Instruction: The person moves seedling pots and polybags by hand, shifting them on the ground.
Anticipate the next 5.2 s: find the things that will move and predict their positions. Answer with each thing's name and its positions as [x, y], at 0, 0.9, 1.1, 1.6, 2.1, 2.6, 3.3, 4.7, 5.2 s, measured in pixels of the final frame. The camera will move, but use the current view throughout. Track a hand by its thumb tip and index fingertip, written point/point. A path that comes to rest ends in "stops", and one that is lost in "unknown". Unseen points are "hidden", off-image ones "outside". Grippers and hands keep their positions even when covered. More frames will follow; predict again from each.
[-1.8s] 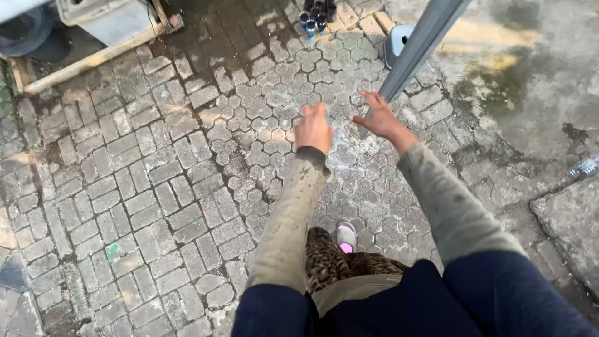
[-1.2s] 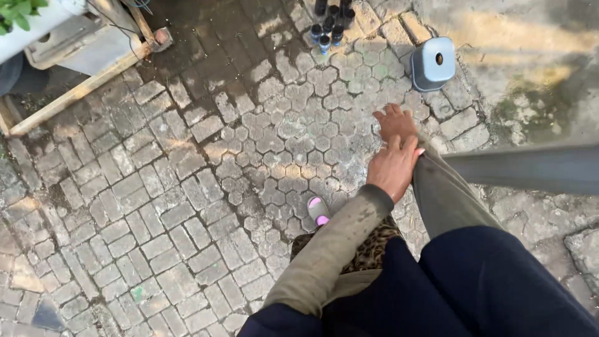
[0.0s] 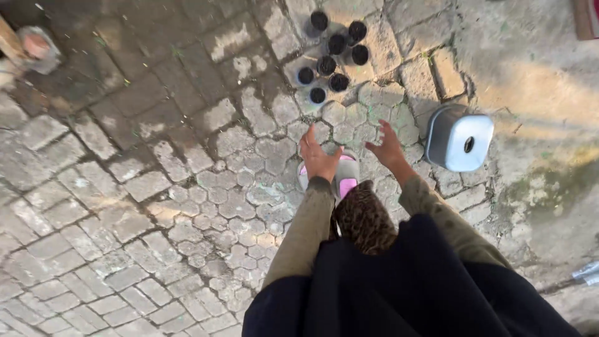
soil-filled plastic bottle pot with pale blue rim: [317, 95] [319, 100] [320, 100] [320, 105] [272, 143] outside outside outside outside
wide soil-filled plastic bottle pot: [339, 82] [337, 84] [336, 86] [336, 92] [293, 120] [18, 306] outside outside outside
left hand: [342, 154]/[313, 129] [329, 107]/[308, 93] [329, 107]/[309, 94] [330, 113]/[311, 97] [290, 146]/[256, 133] outside outside outside outside
right hand: [364, 150]/[381, 124] [331, 100]/[346, 77] [331, 99]/[344, 78] [332, 104]/[345, 83] [298, 134]/[301, 97] [77, 304]/outside outside outside outside

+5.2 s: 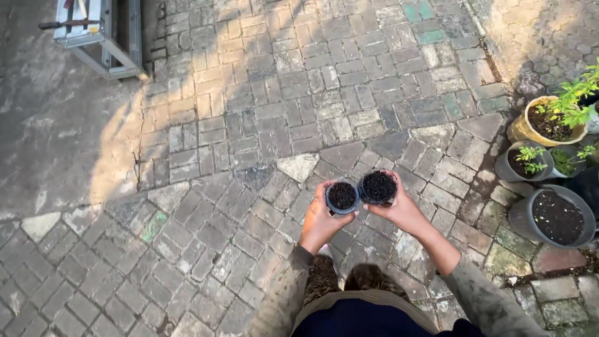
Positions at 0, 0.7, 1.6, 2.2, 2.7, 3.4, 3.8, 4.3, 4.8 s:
soil-filled plastic bottle pot with pale blue rim: [342, 197] outside outside outside outside outside outside outside outside
wide soil-filled plastic bottle pot: [377, 187] outside outside outside outside outside outside outside outside
left hand: [354, 211]/[332, 180] outside outside outside outside outside outside outside outside
right hand: [365, 206]/[380, 171] [329, 4]/outside outside outside outside outside outside outside outside

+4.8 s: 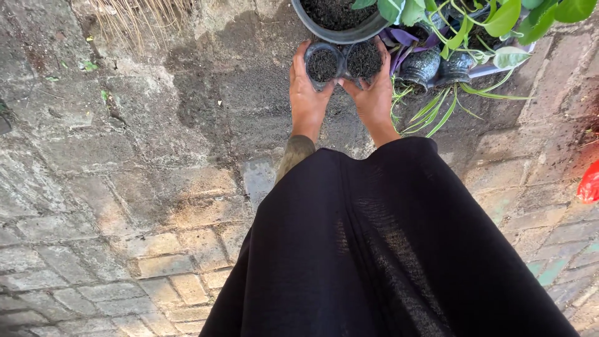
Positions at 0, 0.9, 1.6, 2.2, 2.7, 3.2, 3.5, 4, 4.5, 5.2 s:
soil-filled plastic bottle pot with pale blue rim: [322, 65] [320, 59] [314, 57] [336, 59] [331, 59] [325, 61] [319, 63] [330, 58] stops
wide soil-filled plastic bottle pot: [363, 60] [361, 58] [362, 56] [376, 54] stops
left hand: [339, 82]/[309, 41] [331, 74]/[305, 32] [335, 71]/[301, 35] [346, 78]/[320, 40] [353, 76]/[316, 36] [348, 77]/[307, 40] [344, 75]/[309, 42] [343, 79]/[314, 27] [347, 72]/[316, 38] [346, 77]/[298, 31]
right hand: [337, 82]/[374, 40] [344, 79]/[370, 43] [348, 79]/[384, 37] [359, 74]/[391, 38] [356, 75]/[399, 31] [355, 94]/[408, 47] [367, 116]/[420, 77] [373, 139]/[411, 109] [377, 117]/[416, 85] [364, 84]/[410, 32]

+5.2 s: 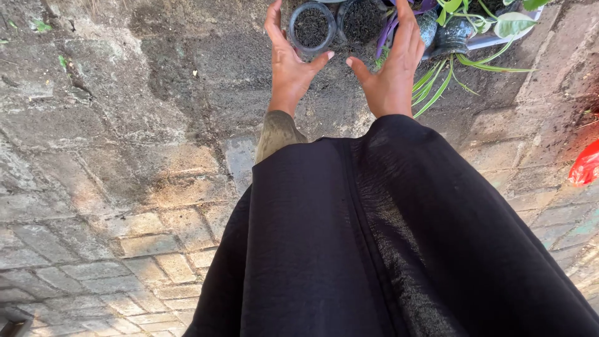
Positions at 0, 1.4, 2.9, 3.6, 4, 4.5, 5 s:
left hand: [332, 55]/[278, 1] outside outside outside outside outside outside
right hand: [350, 63]/[399, 4] outside outside outside outside outside outside

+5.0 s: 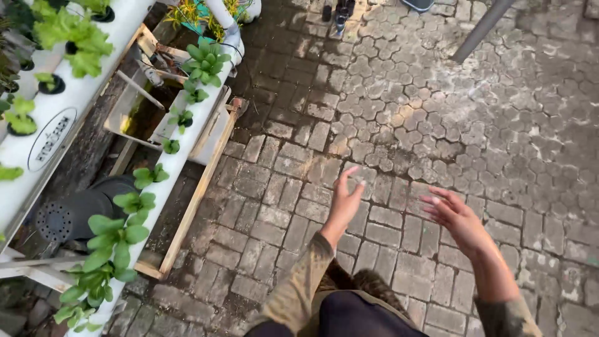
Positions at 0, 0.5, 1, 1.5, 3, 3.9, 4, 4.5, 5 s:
small clear soil-filled bottle pot: [340, 23] [340, 23] [340, 23] [340, 23] [341, 22] outside outside [349, 32] [335, 154]
soil-filled bottle pot with blue cap: hidden [346, 6] [346, 6] [346, 6] [343, 6] outside outside [305, 6] [270, 119]
left hand: [364, 184]/[358, 168] [431, 22]/[423, 13] outside outside [345, 21]/[335, 18] outside outside [353, 17]/[342, 35] [332, 138]/[335, 167]
right hand: [439, 199]/[431, 188] [503, 63]/[499, 65] outside outside [345, 23]/[347, 13] outside outside [302, 28]/[279, 26] [271, 132]/[244, 142]

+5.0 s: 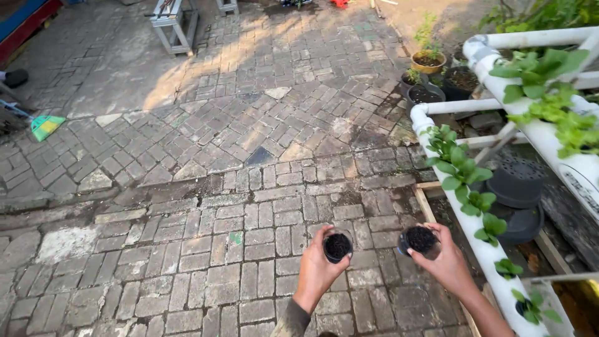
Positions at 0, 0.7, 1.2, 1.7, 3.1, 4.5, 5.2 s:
small clear soil-filled bottle pot: [337, 246] [283, 79] [270, 24] outside outside outside [286, 3]
soil-filled bottle pot with blue cap: [418, 241] [343, 74] [297, 8] outside outside outside outside
left hand: [348, 257]/[330, 225] [290, 79]/[279, 68] [276, 24]/[267, 15] outside outside outside [286, 3]/outside
right hand: [412, 250]/[428, 225] [342, 88]/[354, 76] [297, 21]/[304, 11] outside outside outside [290, 6]/[294, 3]

